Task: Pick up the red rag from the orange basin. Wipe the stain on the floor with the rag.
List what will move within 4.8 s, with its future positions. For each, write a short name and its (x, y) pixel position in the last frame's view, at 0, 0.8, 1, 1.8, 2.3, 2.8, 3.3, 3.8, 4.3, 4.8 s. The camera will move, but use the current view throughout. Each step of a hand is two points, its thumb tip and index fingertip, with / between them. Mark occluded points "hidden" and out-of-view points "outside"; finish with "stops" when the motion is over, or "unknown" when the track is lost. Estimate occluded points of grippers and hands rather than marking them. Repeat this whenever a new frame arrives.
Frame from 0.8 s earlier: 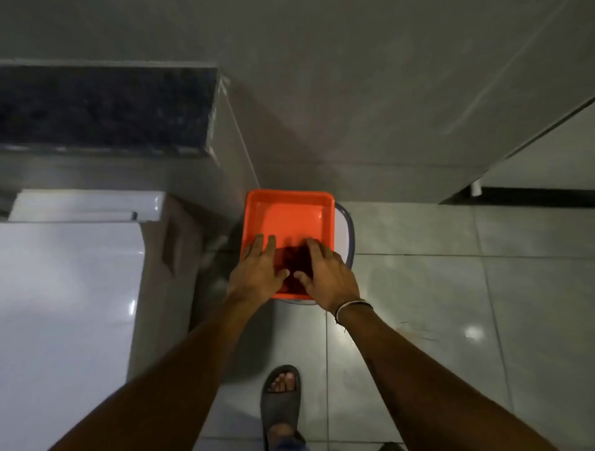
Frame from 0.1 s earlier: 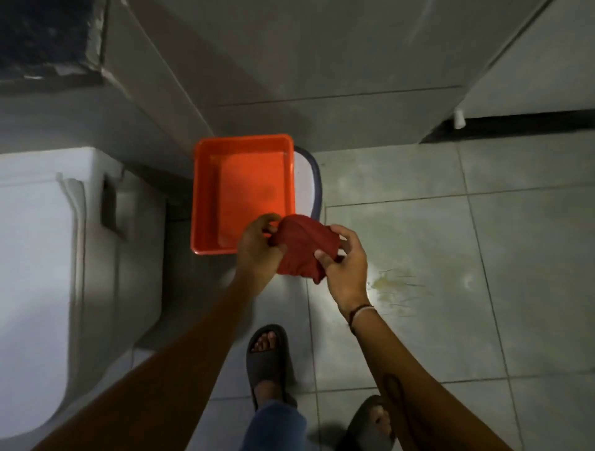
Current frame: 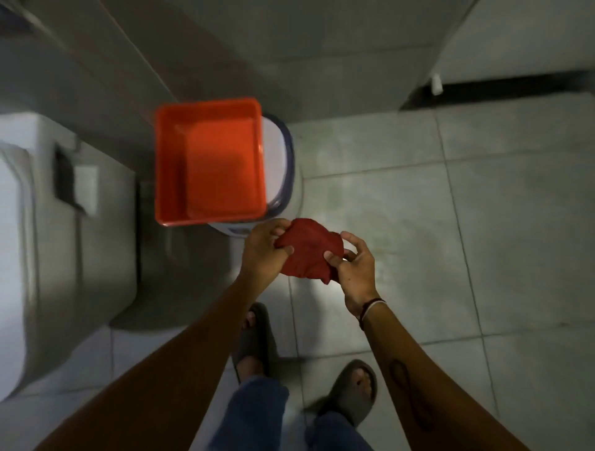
red rag: (310, 249) (371, 311) (350, 313) (361, 300) (361, 279) (369, 257) (394, 275) (424, 312) (421, 285) (416, 257)
left hand: (290, 255)/(292, 229) (321, 323)/(323, 285) (322, 325)/(321, 285) (324, 324)/(317, 273) (326, 313)/(313, 260) (321, 302)/(304, 252) (315, 302)/(306, 251) (333, 296)/(325, 248) (343, 284)/(328, 235) (337, 286)/(321, 244)
right hand: (325, 257)/(338, 237) (355, 296)/(383, 303) (333, 316)/(355, 298) (342, 299)/(367, 284) (351, 278)/(373, 261) (351, 260)/(369, 241) (376, 268)/(396, 252) (408, 300)/(434, 295) (402, 268)/(425, 259) (398, 259)/(414, 242)

